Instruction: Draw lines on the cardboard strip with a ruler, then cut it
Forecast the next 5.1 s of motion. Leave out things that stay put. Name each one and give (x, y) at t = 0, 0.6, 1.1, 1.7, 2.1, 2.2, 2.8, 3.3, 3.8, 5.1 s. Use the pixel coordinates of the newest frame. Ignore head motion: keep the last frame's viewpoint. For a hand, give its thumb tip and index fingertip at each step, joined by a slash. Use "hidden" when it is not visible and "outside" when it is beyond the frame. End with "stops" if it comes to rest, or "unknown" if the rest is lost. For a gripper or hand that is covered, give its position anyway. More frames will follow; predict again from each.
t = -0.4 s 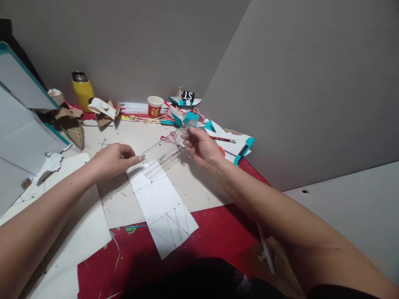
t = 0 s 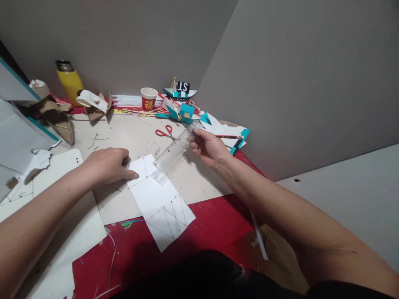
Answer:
clear plastic ruler: (175, 153) (178, 157) (174, 161) (153, 168) (150, 169) (151, 169) (151, 170) (150, 171) (156, 163) (158, 178)
red pencil: (221, 136) (217, 138) (205, 137) (175, 136) (170, 136) (170, 136) (171, 138) (171, 138) (179, 132) (181, 142)
white cardboard strip with pencil lines: (158, 200) (150, 191) stops
large unfolded white box with teal trim: (14, 125) (14, 125) (14, 125) (14, 125) (14, 125) (14, 125) outside outside outside outside
perforated template sheet with triangle diagram: (62, 220) (62, 220) (62, 220) (62, 220) (62, 220) (62, 220) (62, 220) (62, 220) (62, 220) (36, 295)
left hand: (138, 177)/(125, 168) (136, 158)/(126, 151) (127, 150)/(126, 146) (42, 114)/(53, 114) unknown
right hand: (192, 130)/(191, 132) (186, 133)/(187, 135) (176, 135)/(178, 136) (150, 139)/(149, 141) (147, 139)/(146, 141) (146, 140)/(145, 142) (144, 142)/(144, 144) (143, 144)/(144, 145) (153, 135)/(153, 136) (149, 147)/(150, 148)

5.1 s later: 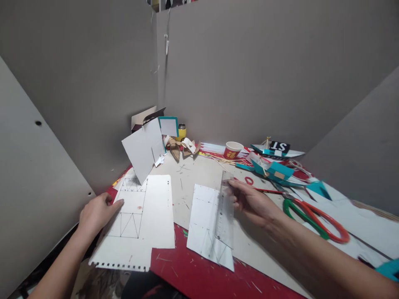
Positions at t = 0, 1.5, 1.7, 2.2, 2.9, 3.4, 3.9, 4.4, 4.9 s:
clear plastic ruler: (226, 210) (237, 211) (239, 203) (223, 192) (186, 149) (182, 146) (179, 144) (177, 148) (194, 164)
red pencil: (262, 190) (280, 193) (285, 190) (260, 175) (239, 170) (231, 174) (232, 177) (235, 175) (249, 171)
perforated template sheet with triangle diagram: (138, 223) (164, 208) (163, 199) stops
left hand: (121, 201)/(112, 205) (143, 182)/(145, 171) (145, 178)/(149, 166) (165, 172)/(164, 171) (175, 158)/(175, 163) (171, 155)/(171, 157) (176, 157)/(172, 160) (171, 160)/(171, 159) (191, 171)/(187, 173)
right hand: (225, 182)/(227, 183) (240, 181)/(237, 181) (245, 178)/(242, 178) (230, 168)/(230, 169) (213, 157)/(212, 162) (209, 165)/(209, 168) (211, 167)/(209, 169) (213, 164)/(212, 167) (229, 155)/(228, 159)

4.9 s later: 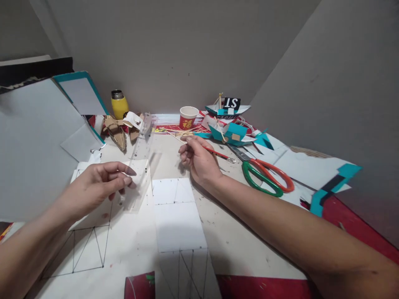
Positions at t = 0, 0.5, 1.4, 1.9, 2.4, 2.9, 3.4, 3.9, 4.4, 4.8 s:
clear plastic ruler: (138, 162) (169, 173) (191, 180) (183, 179) (163, 190) (171, 194) (178, 184) (181, 179) (179, 173) (182, 179)
red pencil: (210, 150) (212, 141) (199, 142) (207, 139) (200, 148) (219, 135) (223, 137) (218, 137) (211, 141) (208, 141)
left hand: (135, 180)/(132, 179) (155, 196)/(157, 204) (161, 243)/(154, 256) (161, 218)/(150, 239) (169, 218)/(159, 227) (172, 228)/(165, 227) (169, 214)/(167, 218) (167, 210)/(165, 218) (164, 202)/(168, 208) (167, 200)/(173, 200)
right hand: (182, 134)/(182, 139) (178, 131)/(179, 137) (168, 147)/(184, 155) (173, 139)/(182, 148) (165, 150)/(173, 157) (195, 118)/(195, 132) (198, 118)/(198, 132) (199, 119)/(200, 130) (192, 125)/(191, 137) (191, 127)/(191, 138)

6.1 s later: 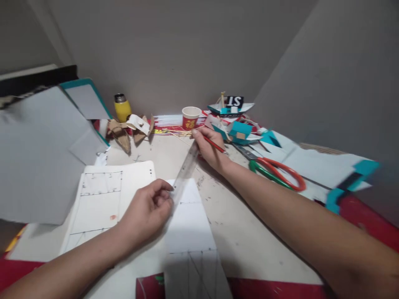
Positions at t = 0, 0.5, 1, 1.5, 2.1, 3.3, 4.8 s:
clear plastic ruler: (185, 173) (186, 186) (182, 181) stops
red pencil: (213, 144) (211, 147) (205, 146) (202, 147) stops
left hand: (175, 202)/(175, 196) (181, 211)/(179, 203) (172, 199)/(177, 190) stops
right hand: (191, 129)/(194, 140) (187, 133)/(191, 141) (192, 143)/(187, 143) (191, 147)/(187, 148) (192, 148)/(187, 148) (191, 148)/(187, 148) (189, 141)/(186, 142)

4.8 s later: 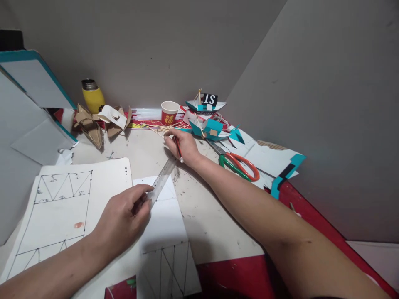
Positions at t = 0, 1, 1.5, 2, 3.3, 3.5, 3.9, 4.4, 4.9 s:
clear plastic ruler: (161, 180) (161, 178) (164, 175) (165, 174) (164, 176) (165, 174) stops
red pencil: (177, 147) (217, 132) (271, 112) (258, 179) (218, 172) (217, 173) stops
left hand: (147, 199)/(153, 193) (149, 199)/(157, 197) (148, 198)/(155, 191) (149, 196)/(155, 187) (149, 197)/(161, 193) (150, 197)/(162, 195) (152, 196)/(161, 191) (152, 196)/(161, 194) (153, 197)/(158, 183)

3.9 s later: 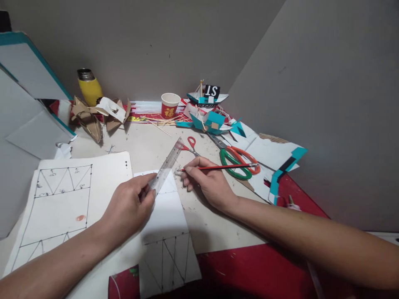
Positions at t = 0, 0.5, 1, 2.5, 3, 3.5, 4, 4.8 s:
left hand: (152, 189)/(162, 185) (153, 190)/(162, 188) (154, 190)/(159, 177) (154, 191)/(158, 174) (153, 195)/(161, 182) (153, 193)/(159, 177) (153, 192)/(159, 177) (153, 186)/(155, 171)

